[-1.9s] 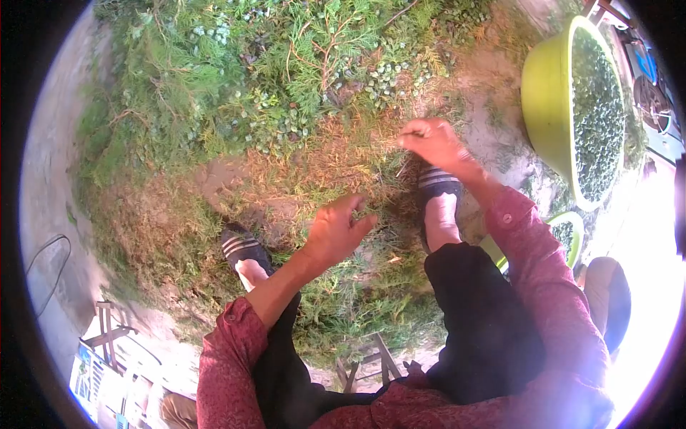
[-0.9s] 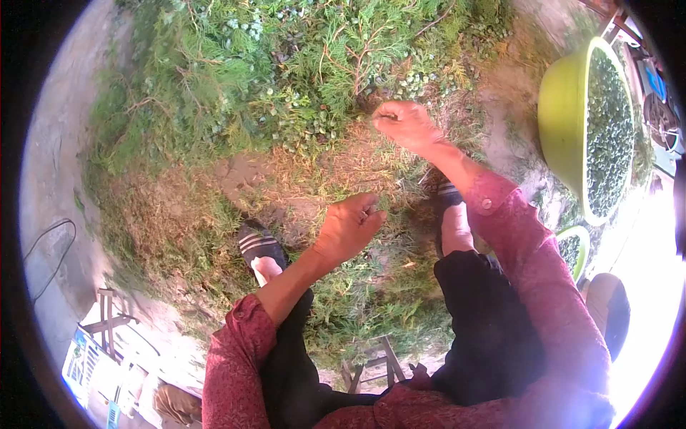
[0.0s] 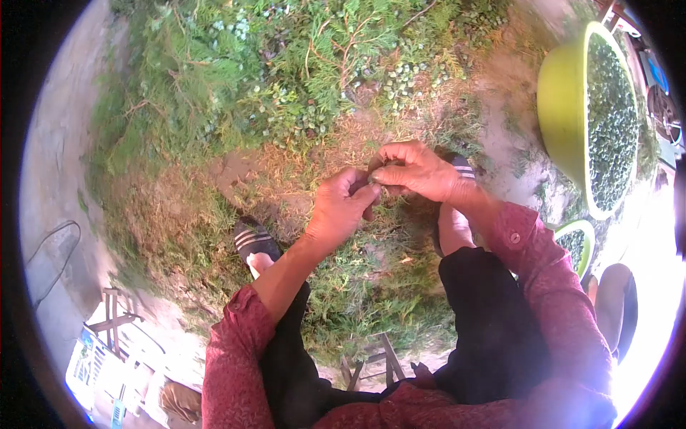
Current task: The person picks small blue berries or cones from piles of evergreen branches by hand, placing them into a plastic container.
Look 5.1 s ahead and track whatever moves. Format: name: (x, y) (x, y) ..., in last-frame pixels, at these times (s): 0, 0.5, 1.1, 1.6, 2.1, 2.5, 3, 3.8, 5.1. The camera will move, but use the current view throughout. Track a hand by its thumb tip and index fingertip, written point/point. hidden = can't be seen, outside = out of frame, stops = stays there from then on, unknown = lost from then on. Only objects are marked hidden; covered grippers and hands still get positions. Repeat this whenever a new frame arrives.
left hand: (378, 187)/(375, 184) (392, 197)/(384, 197) (368, 207)/(368, 206) (356, 218)/(359, 209) (368, 214)/(363, 218) (364, 218)/(359, 211) (372, 224)/(367, 210) (376, 229)/(369, 217) (375, 231)/(369, 219)
right hand: (375, 176)/(374, 175) (412, 161)/(406, 163) (427, 128)/(425, 139) (433, 120)/(433, 125) (344, 248)/(311, 230) (428, 110)/(426, 102) (413, 112)/(416, 107) (401, 109)/(410, 100) (388, 121)/(391, 116)

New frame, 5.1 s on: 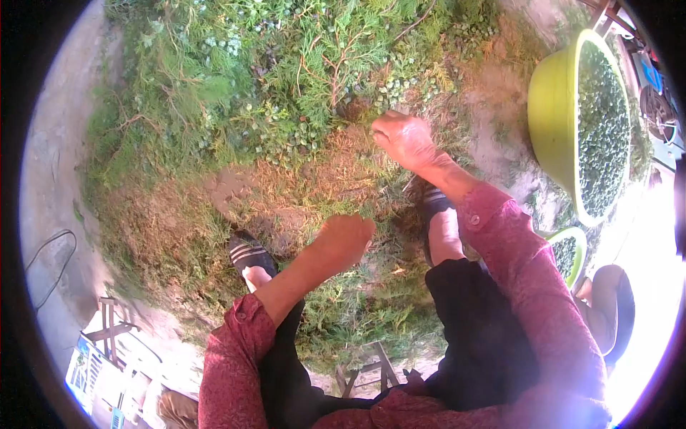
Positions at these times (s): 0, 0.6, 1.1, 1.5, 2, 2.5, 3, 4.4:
left hand: (367, 245)/(361, 234) (364, 246)/(359, 234) (360, 246)/(354, 235) (369, 205)/(361, 191) (376, 208)/(371, 202) (377, 232)/(373, 212) (386, 238)/(386, 219) (350, 237)/(359, 197)
right hand: (378, 138)/(381, 132) (365, 158)/(366, 150) (381, 162)/(376, 159) (376, 172)/(372, 173) (385, 196)/(380, 197) (541, 261)/(539, 253) (457, 136)/(462, 107) (393, 211)/(393, 202)

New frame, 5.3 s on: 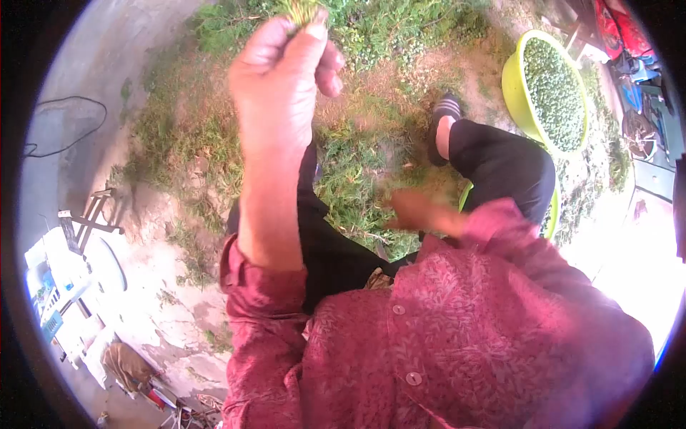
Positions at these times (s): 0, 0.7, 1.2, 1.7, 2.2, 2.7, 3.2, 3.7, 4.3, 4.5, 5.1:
small evergreen sprig: (303, 13) (150, 225) (241, 108) (325, 90) (348, 129) (372, 163) (349, 144) (390, 151) stops
left hand: (321, 27)/(330, 31) (277, 56)/(284, 56) (283, 11)/(288, 12) (353, 52)/(360, 56) (450, 147)/(451, 154) (517, 212)/(500, 238) (475, 216)/(463, 227) (440, 203)/(445, 170) (386, 37)/(384, 30) (380, 59)/(378, 54) (376, 66)/(372, 64)
right hand: (389, 225)/(390, 210) (393, 270)/(390, 272) (390, 226)/(395, 221) (402, 76)/(393, 85) (460, 131)/(422, 88) (513, 202)/(500, 186) (603, 183)/(598, 182) (560, 178)/(564, 172) (450, 69)/(450, 66) (432, 80)/(429, 79) (435, 78)/(431, 81)

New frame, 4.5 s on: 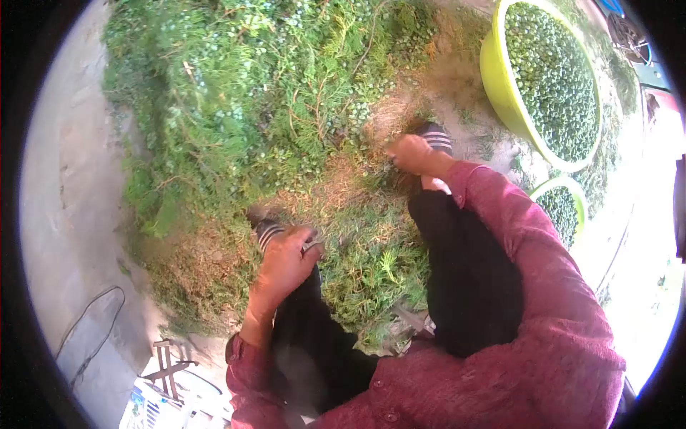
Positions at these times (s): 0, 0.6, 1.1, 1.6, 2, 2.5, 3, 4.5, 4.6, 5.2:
left hand: (319, 249)/(314, 233) (321, 232)/(316, 220) (324, 224)/(319, 212) (325, 224)/(322, 212) (328, 228)/(325, 215) (327, 228)/(322, 218) (329, 227)/(324, 218) (335, 231)/(333, 218) stops
right hand: (398, 157)/(394, 154) (401, 174)/(397, 173) (420, 128)/(422, 123) (391, 142)/(390, 133) (378, 181)/(373, 176) (394, 175)/(396, 168) (395, 167)/(393, 168) (382, 184)/(378, 179) (370, 174)/(368, 172) (371, 175)/(375, 172)

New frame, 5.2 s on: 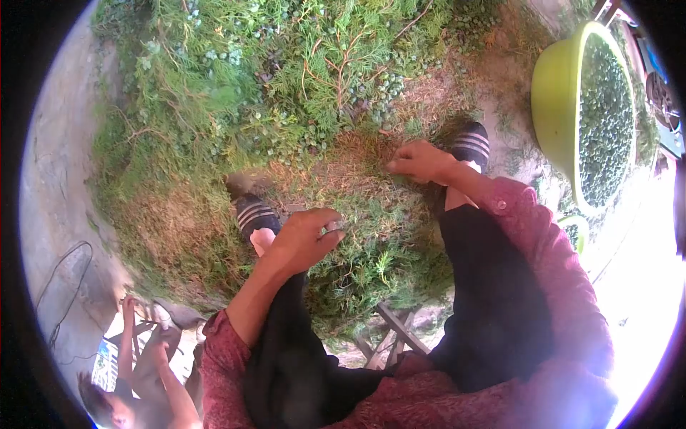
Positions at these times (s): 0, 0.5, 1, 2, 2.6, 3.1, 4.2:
right hand: (392, 167)/(396, 163) (404, 140)/(392, 156) (384, 145)/(382, 137) (397, 143)/(397, 141) (409, 153)/(402, 160) (392, 117)/(401, 106) (381, 128)/(378, 118)

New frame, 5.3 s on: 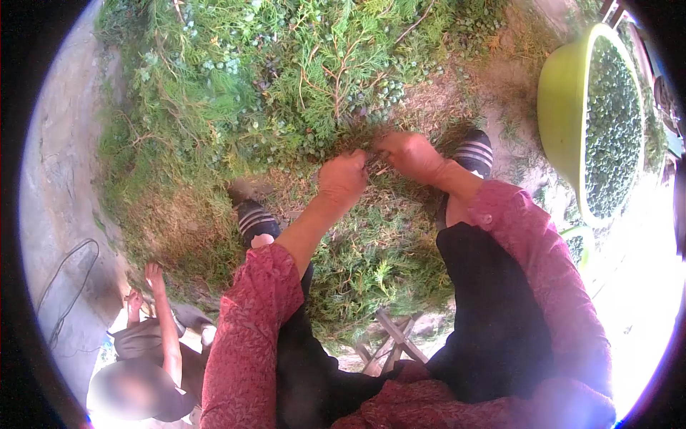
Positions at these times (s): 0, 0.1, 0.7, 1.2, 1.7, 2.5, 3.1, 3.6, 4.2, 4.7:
handful of blue-green berries: hidden (405, 165) (395, 165) (386, 165) (412, 156) (405, 144) (397, 154) hidden hidden hidden
left hand: (363, 172)/(360, 161) (360, 174)/(357, 164) (345, 167)/(346, 170) (374, 169)/(371, 162) (350, 155)/(345, 153) (349, 143)/(343, 135) (387, 156)/(371, 134) (340, 209)/(333, 193) (341, 225)/(338, 207) (346, 227)/(343, 210)
right hand: (388, 157)/(382, 149) (395, 160)/(388, 154) (369, 150)/(368, 141) (370, 141)/(366, 153) (394, 142)/(393, 146) (394, 127)/(388, 130) (387, 132)/(381, 142) (557, 248)/(557, 239) (419, 88)/(422, 49) (422, 184)/(415, 166)

